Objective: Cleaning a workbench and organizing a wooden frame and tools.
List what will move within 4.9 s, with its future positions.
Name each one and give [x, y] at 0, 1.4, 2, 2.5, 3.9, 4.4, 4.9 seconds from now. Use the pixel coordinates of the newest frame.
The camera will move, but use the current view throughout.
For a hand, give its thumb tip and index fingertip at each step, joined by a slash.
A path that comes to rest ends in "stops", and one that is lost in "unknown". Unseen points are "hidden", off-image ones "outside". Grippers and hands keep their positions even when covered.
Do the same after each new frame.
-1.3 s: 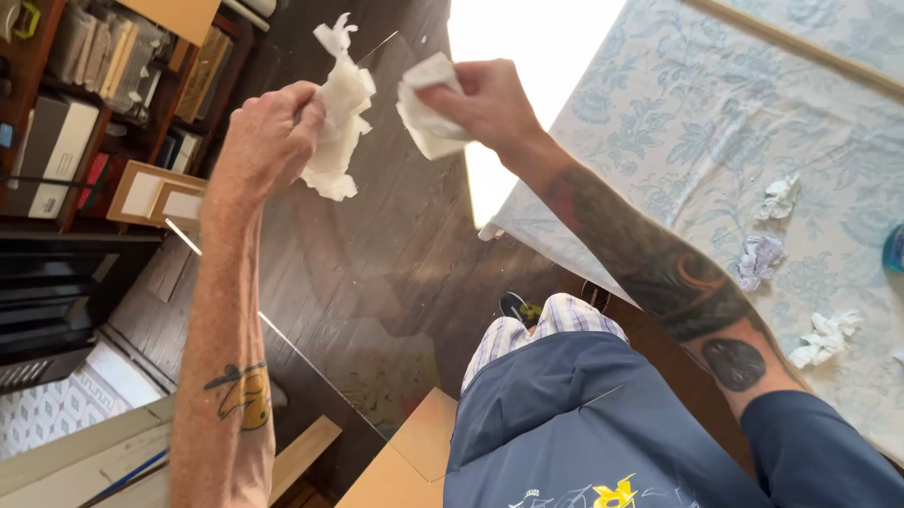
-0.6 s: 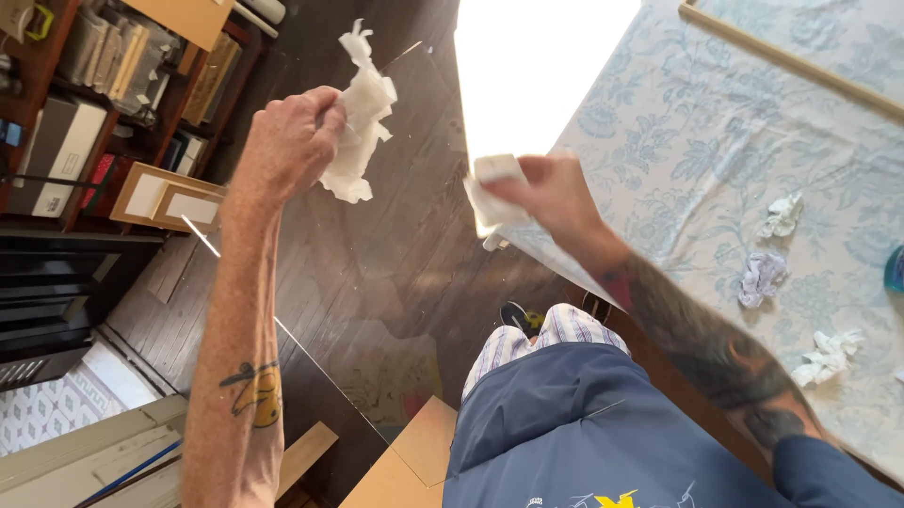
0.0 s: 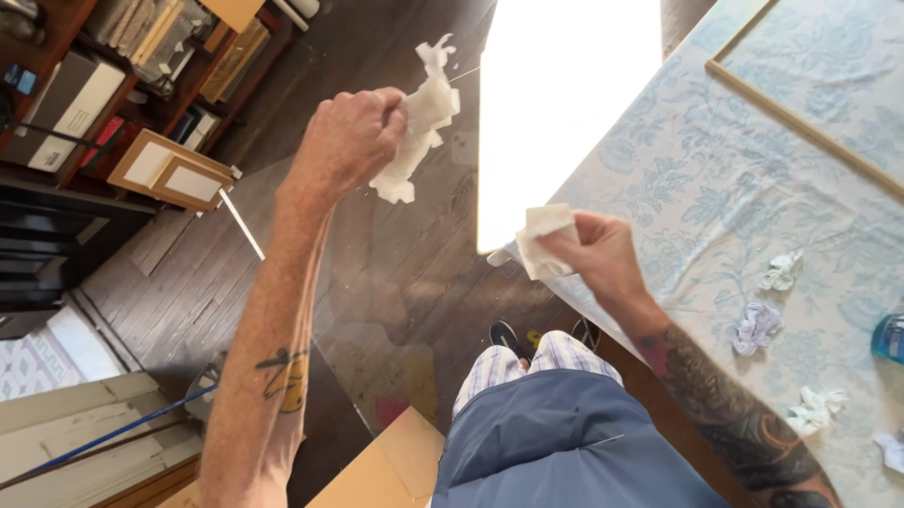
clear glass pane: [431, 282] [441, 269] [447, 262] [449, 256] [438, 270] [445, 270] [454, 271]
ragged torn paper towel: [421, 124] [420, 123] [427, 130] [420, 121] [444, 149] [450, 154] [458, 152]
folded paper towel: [547, 241] [535, 188] [542, 206] [537, 204] [543, 237] [544, 196] [517, 289]
left hand: [401, 111]/[396, 135] [405, 106]/[401, 133] [407, 107]/[405, 126] [410, 105]/[412, 112] [436, 112]/[445, 108] [451, 114]/[448, 113] [470, 110]/[454, 111]
right hand: [541, 236]/[539, 224] [548, 170]/[522, 173] [530, 202]/[531, 191] [529, 186]/[535, 196] [543, 231]/[545, 216] [553, 191]/[539, 177] [535, 280]/[517, 275]

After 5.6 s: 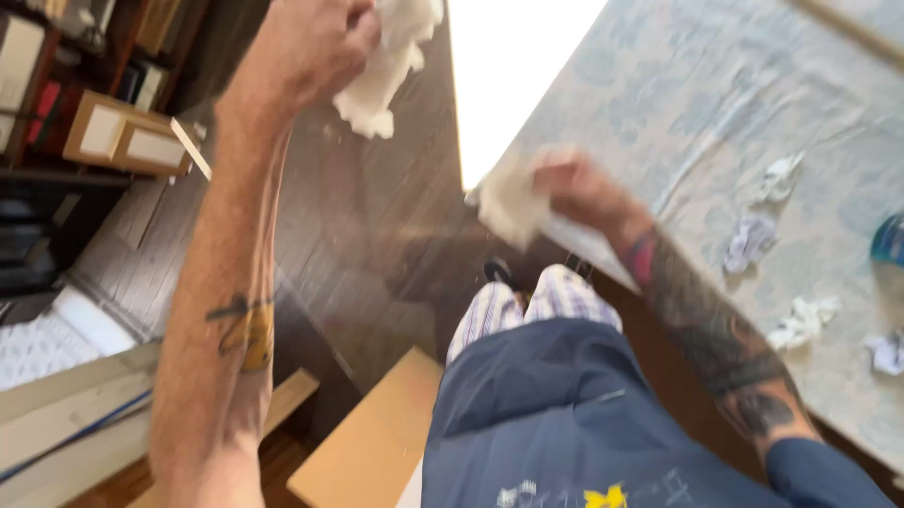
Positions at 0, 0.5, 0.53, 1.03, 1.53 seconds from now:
clear glass pane: [403, 219] [407, 219] [410, 216] [411, 224] [423, 220]
ragged torn paper towel: [388, 63] [382, 63] [385, 59] [403, 57] [417, 34]
folded paper towel: [511, 200] [647, 83] [618, 80] [481, 95] [453, 296]
left hand: [379, 17]/[369, 51] [374, 12]/[374, 27] [376, 10]/[380, 23] [404, 4]/[391, 28] [395, 4]/[403, 29]
right hand: [529, 185]/[511, 185] [672, 96]/[672, 72] [640, 97]/[642, 74] [505, 151]/[455, 143] [458, 287]/[452, 296]

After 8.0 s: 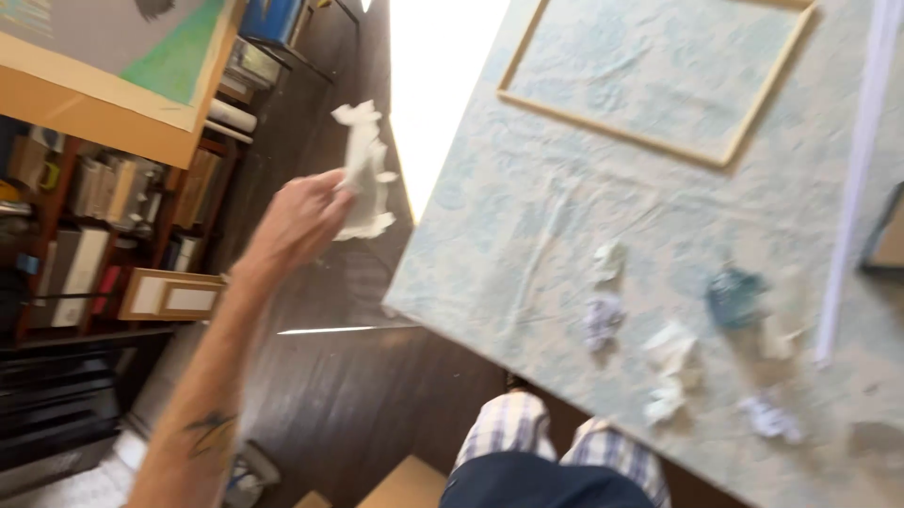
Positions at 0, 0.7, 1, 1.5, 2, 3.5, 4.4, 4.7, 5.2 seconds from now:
clear glass pane: [388, 219] [388, 202] [384, 212] [378, 208] [365, 211] [366, 215] [389, 214] [387, 212] [395, 199]
ragged torn paper towel: [364, 172] [337, 161] [325, 164] stops
flat wooden-handled paintbrush: hidden [435, 163] [348, 253] [338, 246] [351, 271] hidden [486, 153] [383, 368] [400, 355]
left hand: [358, 182]/[351, 198] [321, 163]/[330, 175] [319, 159]/[331, 177] [308, 143]/[292, 178] [302, 149]/[287, 180] [314, 152]/[309, 183] [302, 155]/[290, 188] stops
right hand: [811, 262]/[799, 238] [448, 195]/[441, 168] [383, 277]/[361, 272] [368, 272]/[358, 274] [380, 297]/[358, 283] [435, 215]/[421, 215] [495, 170]/[501, 196] [404, 362]/[396, 359] [424, 349]/[404, 342]

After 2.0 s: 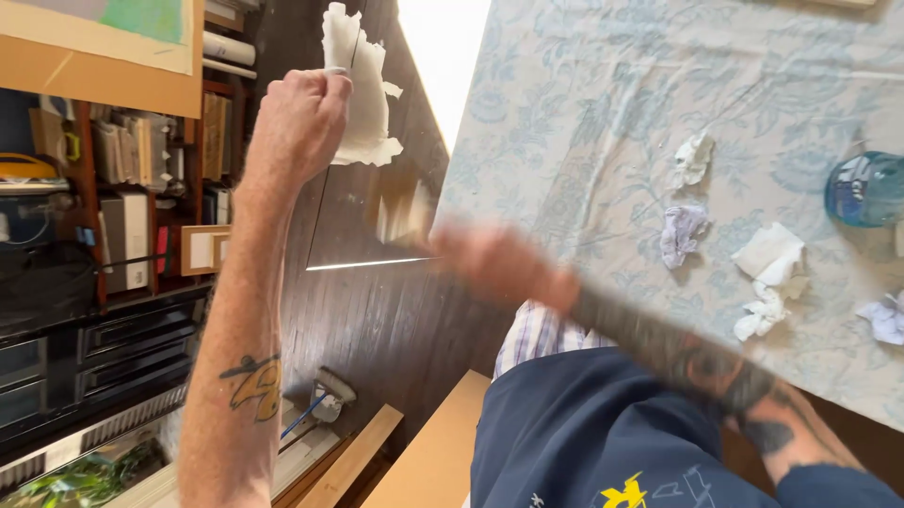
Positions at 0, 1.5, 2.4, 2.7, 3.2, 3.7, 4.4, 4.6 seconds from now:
clear glass pane: [424, 148] [424, 152] [449, 148] [445, 144] [454, 127] [452, 131] [447, 132] [442, 131]
flat wooden-handled paintbrush: [417, 223] hidden [563, 47] [459, 318] [474, 303] [526, 277] [546, 214] [596, 160]
left hand: [337, 79]/[327, 122] [352, 80]/[352, 122] [338, 87]/[332, 132] [336, 87]/[337, 132] [336, 84]/[333, 132] [336, 88]/[336, 133] [326, 95]/[320, 138] [324, 91]/[315, 138]
right hand: [454, 249]/[428, 236] [508, 141]/[490, 144] [576, 70]/[583, 104] [481, 310]/[471, 308] [498, 293]/[477, 288] [526, 249]/[499, 241] [573, 227]/[569, 232] [628, 165]/[573, 146]

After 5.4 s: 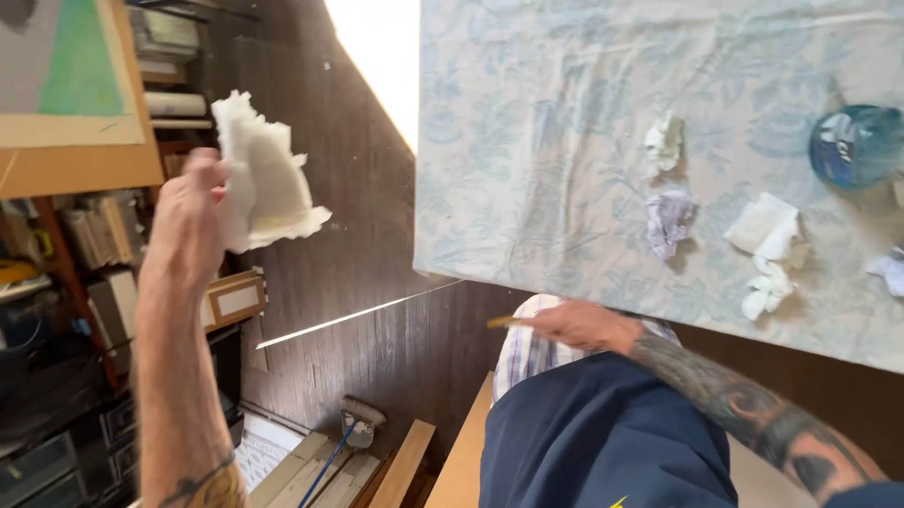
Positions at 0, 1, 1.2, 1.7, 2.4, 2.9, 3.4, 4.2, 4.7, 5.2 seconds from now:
clear glass pane: [360, 190] [407, 259] [437, 287] [410, 285] [407, 275] [393, 269] [358, 269] [338, 241] [329, 250] [342, 227]
ragged torn paper towel: [266, 176] [292, 225] [364, 283] [366, 331] [344, 321] [332, 308] [296, 299] [219, 306] [213, 320] [226, 297]
flat wooden-handled paintbrush: [514, 322] [700, 237] [747, 246] [673, 265] [655, 264] [628, 268] [580, 261] [312, 293] hidden hidden
left hand: [204, 154]/[259, 178] [296, 274]/[294, 243] [297, 322]/[337, 292] [340, 338]/[363, 329] [310, 323]/[326, 324] [302, 318]/[317, 316] [306, 339]/[254, 294] [171, 297]/[252, 280] [167, 302]/[253, 319] [179, 297]/[256, 280]
right hand: [553, 318]/[513, 315] [722, 280]/[714, 238] [764, 284]/[757, 244] [689, 304]/[682, 264] [673, 297]/[660, 262] [650, 300]/[635, 266] [601, 289]/[583, 260] [381, 297]/[351, 293] [398, 170]/[383, 170] unknown

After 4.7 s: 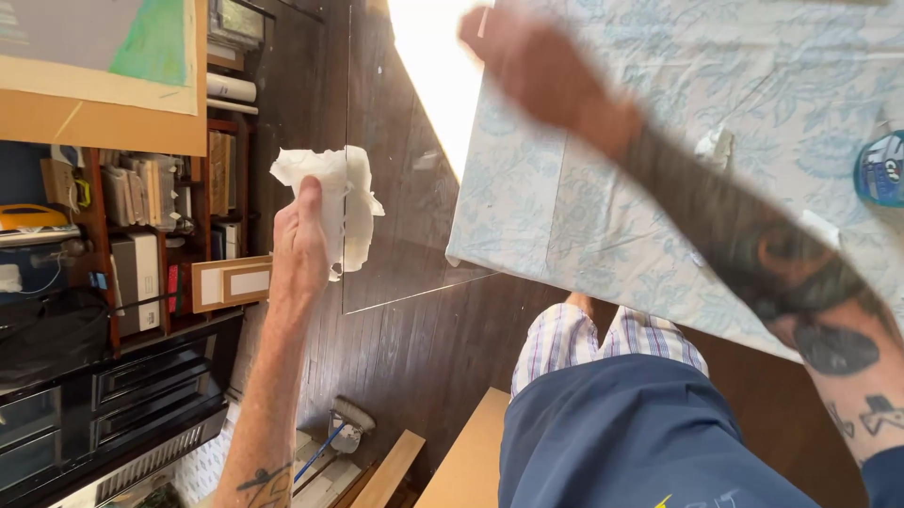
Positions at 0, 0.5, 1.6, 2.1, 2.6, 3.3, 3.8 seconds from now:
clear glass pane: [449, 155] [450, 150] [444, 150] [436, 153] [418, 162] [442, 156] [442, 157]
ragged torn paper towel: [336, 200] [335, 196] [335, 188] [329, 185] [323, 188] [336, 192] [333, 192]
left hand: [311, 167]/[362, 214] [306, 178]/[356, 194] [312, 179]/[354, 186] [306, 174]/[350, 200] [305, 176]/[346, 203] [318, 182]/[351, 191] [315, 181]/[338, 186]

